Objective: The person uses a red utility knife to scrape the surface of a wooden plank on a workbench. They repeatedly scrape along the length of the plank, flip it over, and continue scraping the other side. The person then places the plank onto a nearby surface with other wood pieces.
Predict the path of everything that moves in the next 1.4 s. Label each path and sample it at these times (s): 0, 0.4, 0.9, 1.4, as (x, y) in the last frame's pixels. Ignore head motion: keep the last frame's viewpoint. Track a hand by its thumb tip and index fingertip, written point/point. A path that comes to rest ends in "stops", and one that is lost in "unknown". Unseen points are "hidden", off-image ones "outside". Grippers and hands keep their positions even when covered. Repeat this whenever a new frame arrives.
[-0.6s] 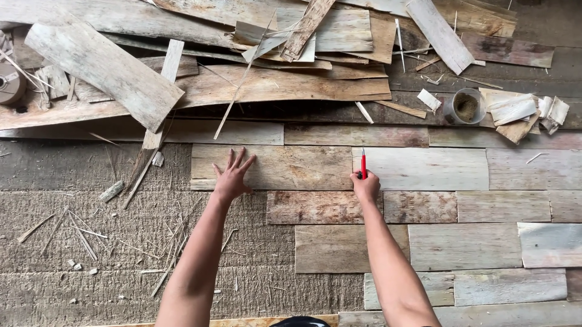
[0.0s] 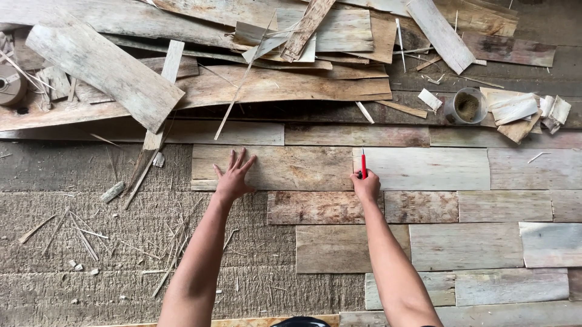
red utility knife: (364, 166) (364, 166) (349, 188) (294, 254)
left hand: (253, 192)/(256, 156) (255, 192)/(256, 157) (244, 219)/(244, 199) (219, 284)/(211, 270)
right hand: (353, 175)/(355, 173) (351, 175)/(354, 173) (339, 193)/(343, 194) (286, 263)/(287, 255)

